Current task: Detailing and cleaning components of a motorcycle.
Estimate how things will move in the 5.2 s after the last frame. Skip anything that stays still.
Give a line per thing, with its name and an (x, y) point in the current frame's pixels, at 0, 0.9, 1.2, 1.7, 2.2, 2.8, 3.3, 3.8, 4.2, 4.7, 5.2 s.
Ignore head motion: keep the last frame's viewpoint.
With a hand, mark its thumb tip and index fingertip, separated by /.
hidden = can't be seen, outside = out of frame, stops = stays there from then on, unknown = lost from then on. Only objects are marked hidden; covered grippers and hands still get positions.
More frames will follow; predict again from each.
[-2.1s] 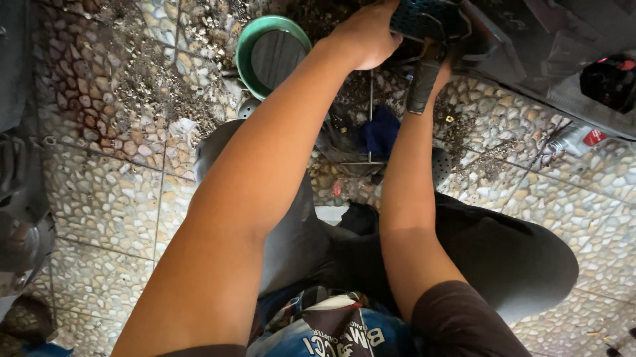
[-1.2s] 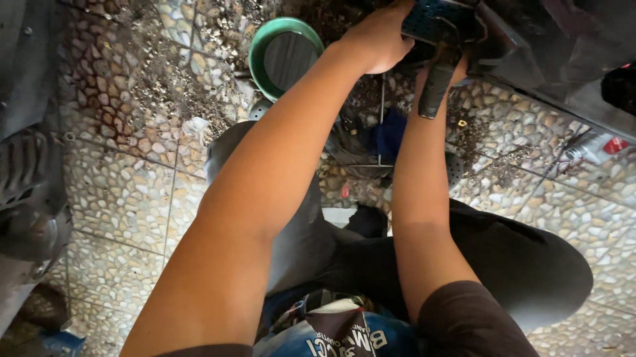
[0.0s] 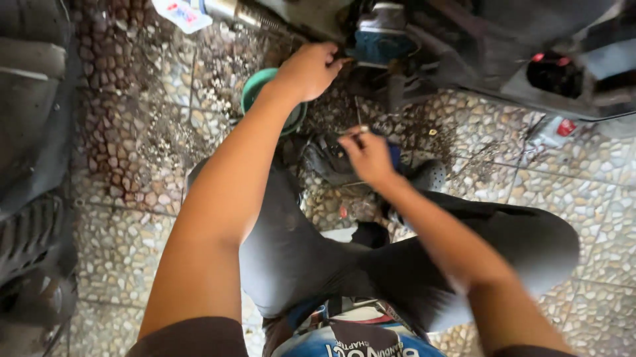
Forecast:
small metal bolt: hidden (424, 99) (417, 104) (409, 104) (413, 103) (422, 113) (411, 107) (384, 83) (368, 70) stops
silver combination wrench: (359, 134) (611, 118) (581, 124) (543, 139) (560, 141) (629, 134) (460, 151) (331, 185) (352, 160) (333, 149) (333, 149)
dark blue cloth: (392, 153) (392, 153) (392, 153) (392, 153) (392, 153) (392, 153) (392, 153) (392, 153) (392, 153) (380, 155) (367, 156)
left hand: (341, 64)/(336, 49) (398, 104)/(401, 80) (410, 122)/(419, 87) (410, 116)/(408, 84) (411, 118)/(415, 87) (414, 128)/(425, 91) (405, 123)/(412, 90) (377, 69)/(361, 62) (369, 81)/(367, 59) (364, 81)/(367, 58) (362, 81)/(371, 56)
right hand: (346, 137)/(348, 136) (410, 112)/(430, 100) (409, 112)/(425, 102) (409, 111)/(418, 101) (412, 115)/(420, 103) (422, 123)/(426, 115) (416, 124)/(414, 115) (343, 191)/(348, 188) (349, 170)/(353, 171) (374, 163)/(374, 153) (391, 167)/(391, 156)

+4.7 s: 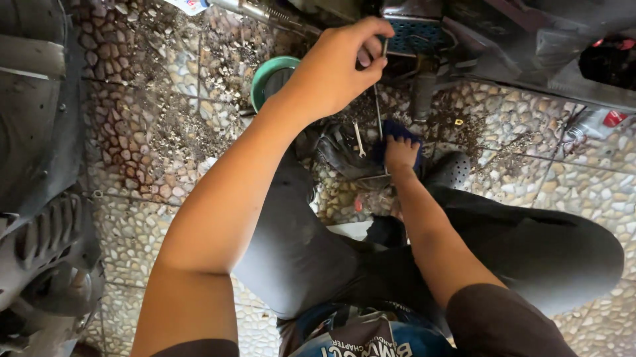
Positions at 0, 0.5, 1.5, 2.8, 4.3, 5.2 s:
small metal bolt: (385, 47) (388, 46) (441, 85) (443, 117) (336, 16) hidden
dark blue cloth: (397, 142) (385, 153) (487, 90) (420, 131) (364, 138) outside
left hand: (384, 65)/(389, 36) (382, 65)/(395, 35) (420, 100)/(435, 81) (425, 121)/(436, 103) (329, 16)/(329, 1) outside
right hand: (389, 147)/(389, 137) (409, 156)/(410, 144) (502, 80)/(485, 84) (467, 108)/(480, 84) (351, 127)/(353, 112) (272, 36)/(279, 16)

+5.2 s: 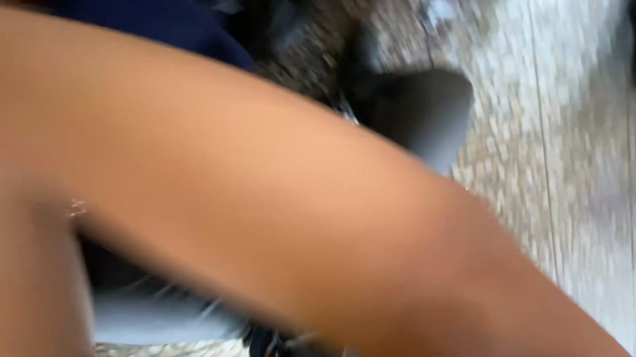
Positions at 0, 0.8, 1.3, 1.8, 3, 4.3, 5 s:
small metal bolt: hidden (368, 125) (380, 166) hidden hidden hidden hidden
dark blue cloth: (164, 27) (379, 139) (377, 174) (369, 158) (378, 182) stops
left hand: outside (354, 129)/(354, 119) (368, 168)/(371, 154) (374, 178)/(378, 160) stops
right hand: (266, 94)/(272, 73) (419, 128)/(409, 123) (432, 178)/(400, 162) (401, 170)/(403, 158) (396, 173)/(396, 169) (400, 169)/(396, 171) (394, 166)/(389, 167)

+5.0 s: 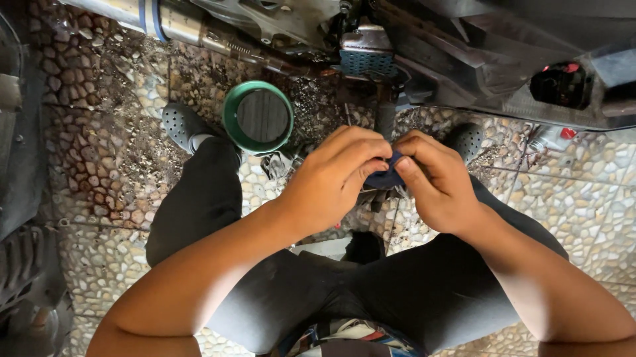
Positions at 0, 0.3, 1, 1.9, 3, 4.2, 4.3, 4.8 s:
small metal bolt: hidden (385, 157) (391, 150) hidden (389, 148) (414, 129) (411, 129) (401, 139)
dark blue cloth: (386, 173) (385, 170) (390, 156) (394, 172) (388, 159) (393, 146) stops
left hand: (382, 167)/(386, 151) (380, 163)/(383, 149) (377, 157)/(377, 142) (370, 174)/(389, 157) (376, 152)/(381, 138) (381, 156)/(380, 149) (374, 138)/(383, 129) (371, 148)/(382, 134)
right hand: (400, 160)/(394, 161) (399, 161)/(397, 157) (411, 155)/(417, 144) (406, 168)/(397, 163) (406, 152)/(395, 136) (429, 134)/(424, 121) (424, 136)/(420, 122) (414, 139)/(412, 126)

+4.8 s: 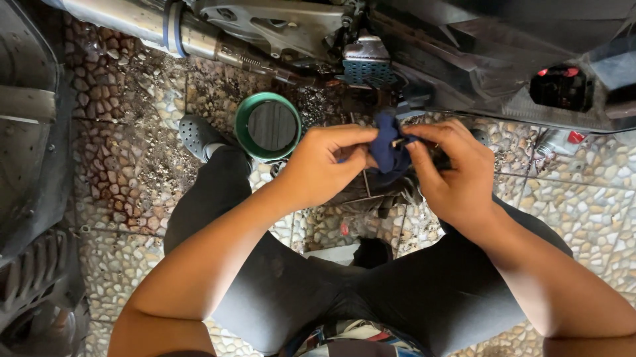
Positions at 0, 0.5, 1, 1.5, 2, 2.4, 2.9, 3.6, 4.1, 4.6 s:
small metal bolt: (399, 142) (393, 146) (387, 150) hidden hidden hidden hidden (393, 143) (395, 151) (397, 159)
left hand: (371, 152)/(382, 138) (379, 169)/(386, 151) (373, 150)/(382, 140) (384, 158)/(384, 138) (376, 145)/(387, 137) (372, 158)/(380, 146) (375, 155)/(382, 149) (376, 147)/(383, 130) (379, 162)/(385, 146) (380, 158)/(392, 152)
right hand: (412, 142)/(409, 129) (400, 160)/(398, 149) (400, 156)/(400, 141) (401, 152)/(406, 139) (402, 154)/(406, 141) (400, 157)/(402, 143) (397, 161)/(400, 148) (415, 146)/(418, 128) (404, 155)/(402, 139) (409, 163)/(406, 150)

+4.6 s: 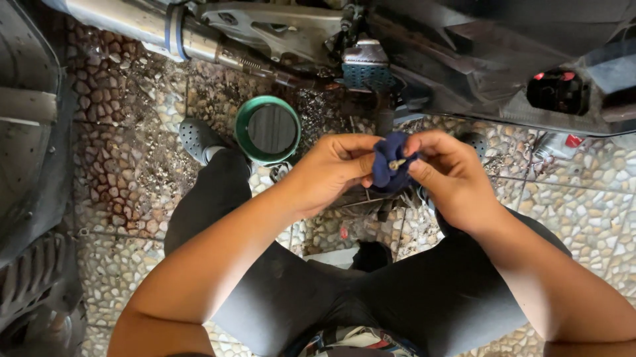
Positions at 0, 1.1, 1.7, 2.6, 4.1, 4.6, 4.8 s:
small metal bolt: (397, 164) hidden hidden hidden (442, 161) (474, 176) (473, 170)
dark blue cloth: (391, 163) (392, 155) (385, 150) (390, 150) (402, 166) (430, 171) (419, 164)
left hand: (381, 162)/(393, 156) (380, 153)/(386, 136) (379, 154)/(381, 139) (381, 151)/(388, 142) (393, 190)/(383, 163) (383, 194)/(390, 187) (381, 171)/(388, 163)
right hand: (409, 167)/(407, 154) (408, 161)/(418, 150) (399, 157)/(403, 146) (403, 159)/(406, 146) (451, 158)/(447, 152) (474, 174)/(454, 158) (475, 169)/(444, 141)

